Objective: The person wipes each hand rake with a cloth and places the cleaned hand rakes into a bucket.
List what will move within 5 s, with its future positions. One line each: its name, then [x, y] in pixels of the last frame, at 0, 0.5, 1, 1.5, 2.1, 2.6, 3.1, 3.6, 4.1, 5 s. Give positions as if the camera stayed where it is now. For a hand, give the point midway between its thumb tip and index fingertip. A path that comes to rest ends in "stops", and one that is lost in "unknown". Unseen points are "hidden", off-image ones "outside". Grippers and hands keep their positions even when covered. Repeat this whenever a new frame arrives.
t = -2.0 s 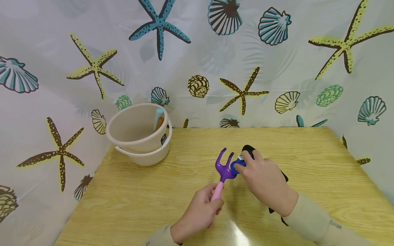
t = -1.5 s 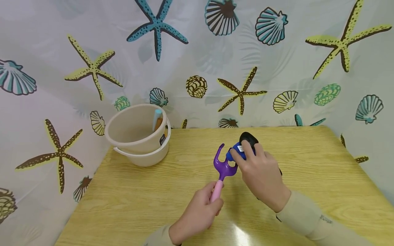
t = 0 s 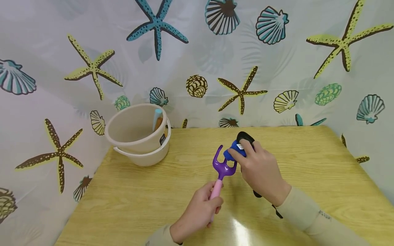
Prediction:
purple hand rake with pink handle: [220, 178] [222, 182] [222, 179] [224, 181] [223, 180] [222, 177] [217, 181] [220, 175] [214, 172] [219, 176]
blue cloth with black trim: [239, 150] [236, 180] [233, 175] [232, 174] [230, 166] [236, 175] [229, 176] [232, 169] [236, 181] [241, 164]
left hand: [224, 189] [226, 188] [226, 188] [225, 189] [225, 190] [224, 188] [222, 188] [222, 185] [220, 180] [222, 184]
right hand: [235, 154] [224, 158] [227, 154] [225, 162] [227, 161] [227, 163] [218, 166] [224, 154] [226, 164] [239, 160]

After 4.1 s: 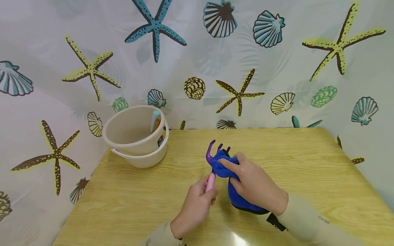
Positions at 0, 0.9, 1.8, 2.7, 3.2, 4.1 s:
purple hand rake with pink handle: [212, 174] [217, 177] [219, 177] [223, 180] [217, 177] [212, 168]
blue cloth with black trim: [234, 182] [239, 165] [232, 174] [236, 176] [245, 190] [236, 156]
left hand: [218, 182] [220, 185] [222, 187] [223, 195] [217, 183] [214, 176]
right hand: [224, 165] [236, 161] [221, 161] [225, 156] [226, 170] [226, 147]

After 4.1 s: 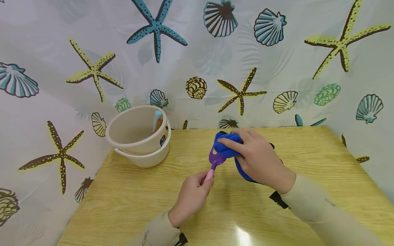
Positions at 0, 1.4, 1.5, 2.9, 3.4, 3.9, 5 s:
purple hand rake with pink handle: [213, 167] [219, 177] [220, 179] [216, 176] [219, 178] [223, 180] [220, 175]
blue cloth with black trim: [237, 155] [237, 168] [239, 170] [243, 173] [251, 171] [261, 163] [267, 159]
left hand: [215, 176] [216, 189] [217, 189] [216, 181] [219, 183] [221, 186] [219, 184]
right hand: [227, 146] [224, 155] [226, 156] [232, 167] [240, 150] [245, 142] [252, 139]

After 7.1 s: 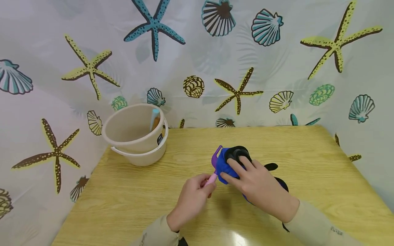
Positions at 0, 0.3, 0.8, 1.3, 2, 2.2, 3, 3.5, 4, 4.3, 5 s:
blue cloth with black trim: [237, 171] [247, 169] [232, 173] [241, 170] [241, 169] [248, 169] [256, 160] [260, 175] [251, 162] [239, 170] [241, 164]
left hand: [216, 178] [216, 182] [218, 189] [219, 188] [216, 179] [216, 187] [217, 187] [219, 187] [217, 185] [216, 183] [215, 179]
right hand: [228, 176] [233, 165] [216, 168] [227, 154] [228, 160] [234, 152] [239, 139] [236, 153] [234, 151] [227, 168] [231, 164]

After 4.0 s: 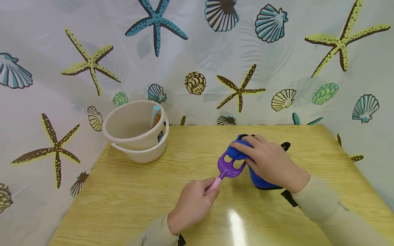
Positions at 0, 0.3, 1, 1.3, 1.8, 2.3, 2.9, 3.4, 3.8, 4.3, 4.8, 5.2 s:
purple hand rake with pink handle: [220, 177] [218, 175] [217, 174] [215, 170] [215, 170] [216, 172] [218, 175] [222, 178] [220, 176] [217, 171] [217, 171] [216, 167]
blue cloth with black trim: [254, 163] [241, 171] [244, 164] [238, 163] [247, 168] [243, 168] [242, 168] [246, 168] [242, 173] [247, 170] [247, 177] [236, 170]
left hand: [219, 186] [218, 183] [218, 180] [218, 176] [217, 176] [216, 180] [216, 185] [219, 188] [219, 183] [217, 179] [217, 177] [217, 174]
right hand: [237, 151] [229, 168] [233, 164] [227, 171] [238, 155] [228, 158] [227, 156] [231, 158] [228, 162] [236, 158] [234, 165] [223, 160]

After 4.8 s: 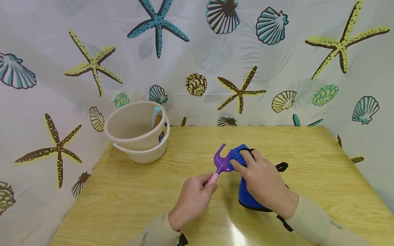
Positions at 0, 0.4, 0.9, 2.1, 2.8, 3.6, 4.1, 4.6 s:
purple hand rake with pink handle: [218, 172] [217, 167] [221, 175] [195, 155] [148, 127] [132, 125] [147, 127] [151, 129]
blue cloth with black trim: [247, 178] [236, 171] [233, 168] [255, 173] [249, 181] [251, 183] [253, 184] [248, 179]
left hand: [218, 177] [218, 175] [217, 186] [196, 162] [152, 134] [130, 127] [153, 122] [158, 124]
right hand: [234, 166] [224, 160] [218, 161] [240, 148] [231, 157] [234, 158] [236, 159] [231, 157]

